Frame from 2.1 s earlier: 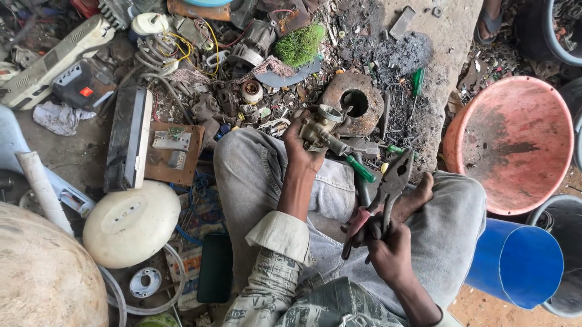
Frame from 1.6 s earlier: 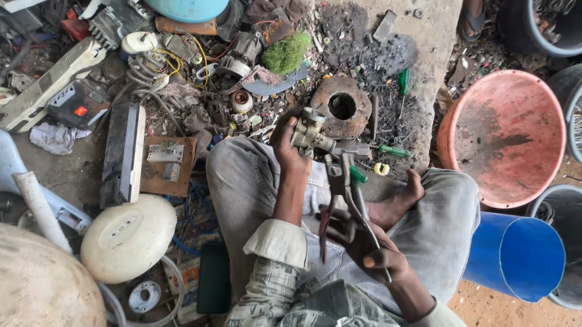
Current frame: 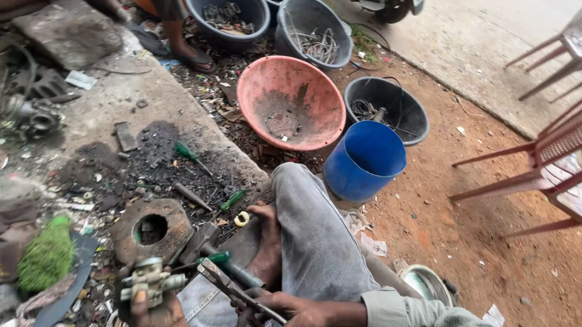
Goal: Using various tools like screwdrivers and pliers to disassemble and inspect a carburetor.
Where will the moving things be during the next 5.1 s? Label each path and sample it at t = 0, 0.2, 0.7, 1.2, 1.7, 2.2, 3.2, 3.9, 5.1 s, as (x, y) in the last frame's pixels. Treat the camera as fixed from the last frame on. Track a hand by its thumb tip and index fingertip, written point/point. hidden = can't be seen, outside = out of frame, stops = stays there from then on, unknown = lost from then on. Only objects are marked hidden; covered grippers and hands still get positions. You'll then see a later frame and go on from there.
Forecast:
metal carburetor: (150, 282) (164, 284) (182, 272) (181, 271) (179, 269) (180, 270) (186, 265) (166, 277) (157, 280)
red-handled pliers: (232, 289) (225, 309) (221, 320) (238, 296) (228, 297) (224, 298) (240, 288) (240, 274) (211, 289)
left hand: (143, 294)/(131, 274) (144, 294)/(143, 269) (167, 285)/(162, 267) (169, 280)/(163, 260) (188, 271)/(173, 256) (193, 273)/(176, 257) (180, 267)/(171, 256) (166, 276)/(151, 269) (142, 286)/(132, 277)
right hand: (267, 320)/(245, 317) outside outside outside (280, 325)/(260, 317) (281, 321)/(259, 313) (277, 320)/(264, 315) (278, 315)/(247, 298) (266, 312)/(239, 303)

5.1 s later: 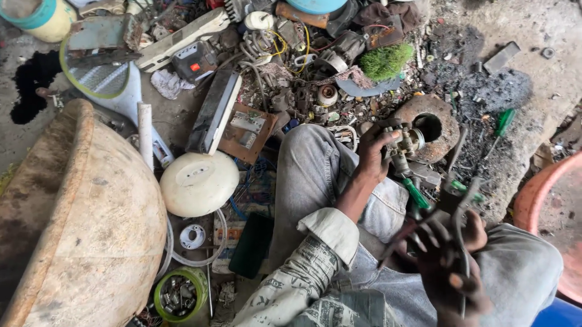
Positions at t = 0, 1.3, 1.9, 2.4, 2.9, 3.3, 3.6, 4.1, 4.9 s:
metal carburetor: (401, 146) (411, 151) (410, 147) (415, 153) (422, 158) (428, 160) (422, 155) (392, 149) (396, 142)
red-handled pliers: (446, 214) (419, 207) (414, 214) (418, 211) (425, 218) (424, 221) (410, 219) (420, 214) (425, 151)
left hand: (395, 135)/(399, 123) (417, 158)/(421, 135) (413, 154)/(415, 134) (420, 163)/(427, 140) (428, 169)/(434, 145) (437, 173)/(443, 149) (427, 165)/(430, 140) (389, 135)/(389, 129) (376, 125)/(402, 125)
right hand: (446, 282)/(439, 247) (423, 264)/(414, 244) (419, 276)/(403, 232) (426, 277)/(419, 251) (439, 278)/(437, 259) (419, 273)/(411, 243) (400, 258)/(393, 233) (408, 252)/(405, 237) (432, 168)/(443, 153)

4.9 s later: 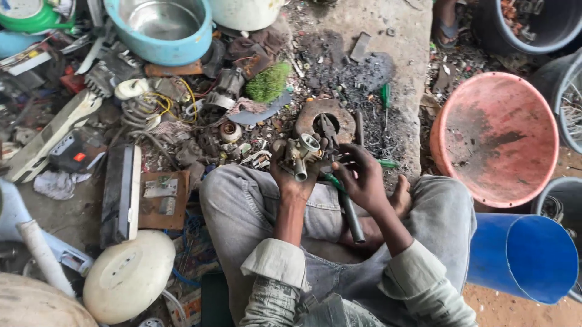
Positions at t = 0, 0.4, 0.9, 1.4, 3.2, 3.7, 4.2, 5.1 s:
metal carburetor: (302, 153) (305, 175) (275, 158) (310, 166) hidden (333, 167) (329, 171) (328, 174)
left hand: (279, 145)/(300, 137) (279, 159)/(309, 152) (251, 153)/(267, 136) (286, 141)/(300, 147) (301, 123)/(300, 125) (324, 152)/(318, 158) (319, 152)/(318, 167) (324, 159)/(311, 169)
right hand: (337, 164)/(341, 148) (332, 172)/(330, 177) outside (331, 183)/(325, 172) (373, 165)/(381, 164) (347, 173)/(352, 165) (343, 173)/(343, 161) (340, 169)/(343, 168)

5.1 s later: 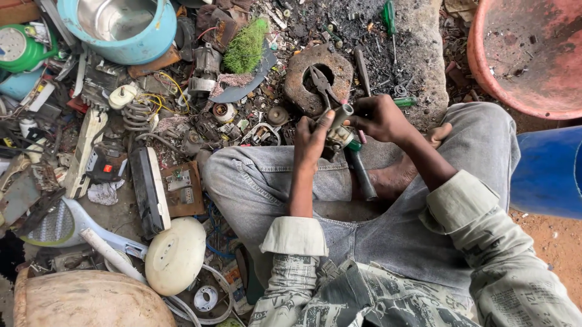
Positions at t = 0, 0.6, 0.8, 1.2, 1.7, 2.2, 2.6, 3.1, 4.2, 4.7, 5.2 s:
metal carburetor: (336, 130) (330, 132) (327, 134) (329, 135) (329, 134) (330, 137) (329, 139) (332, 136) (332, 139) (329, 113) (323, 133)
left hand: (326, 115)/(319, 128) (312, 108)/(333, 117) (311, 108)/(336, 121) (316, 111)/(342, 121) (318, 115)/(343, 135) (318, 115)/(344, 130) (316, 113)/(343, 129) (318, 112)/(345, 125) (317, 114)/(333, 125) (309, 124)/(315, 100) (320, 123)/(315, 118)
right hand: (348, 121)/(352, 118) (344, 125)/(345, 117) (344, 121)/(341, 116) (343, 123)/(342, 119) (339, 124)/(341, 121) (342, 125)/(350, 125) (339, 127)/(347, 123) (344, 123)/(349, 119) (344, 128)/(346, 126) (344, 110)/(339, 119) (338, 152)/(339, 139)

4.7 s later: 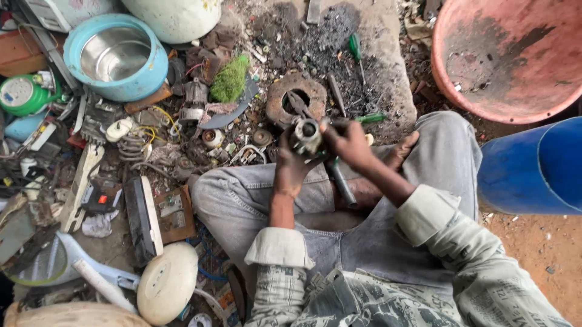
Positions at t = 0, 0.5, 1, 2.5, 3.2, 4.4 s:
metal carburetor: (308, 138) (305, 156) (305, 159) (279, 149) (286, 153) (311, 158)
red-handled pliers: (303, 112) (303, 112) (303, 112) (355, 179) (483, 148) (334, 209)
left hand: (288, 149)/(295, 128) (301, 148)/(298, 144) (297, 151)/(295, 146) (266, 156)/(266, 136) (266, 154)/(280, 133) (289, 166)/(306, 140)
right hand: (322, 135)/(320, 143) (320, 172)/(320, 161) (318, 168)/(315, 159) (363, 201)/(360, 197) (493, 175)/(469, 153) (381, 267)/(341, 237)

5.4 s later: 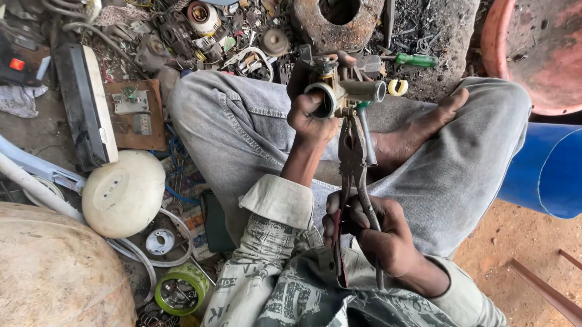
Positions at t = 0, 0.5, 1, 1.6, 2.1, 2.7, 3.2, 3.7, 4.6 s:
metal carburetor: (338, 89) (333, 93) (320, 81) (325, 84) (327, 88) (344, 98) (352, 103) (358, 109) (347, 90)
red-handled pliers: (353, 173) (353, 177) (378, 151) (457, 143) (364, 162) (350, 160) (356, 166) (359, 171) (369, 147)
left hand: (316, 96)/(333, 59) (304, 91)/(335, 67) (296, 79)/(312, 60) (291, 74)/(317, 59) (291, 69)/(341, 65) (321, 65)/(359, 74) (354, 86)/(370, 90) (363, 98)/(372, 90) (331, 63)/(338, 89)
right hand: (366, 245)/(333, 212) (375, 245)/(377, 225) (379, 194)/(370, 174) (392, 157)/(393, 155) (390, 235)/(360, 164) (383, 235)/(351, 165) (391, 242)/(359, 187) (395, 241)/(362, 190) (381, 198)/(381, 163)

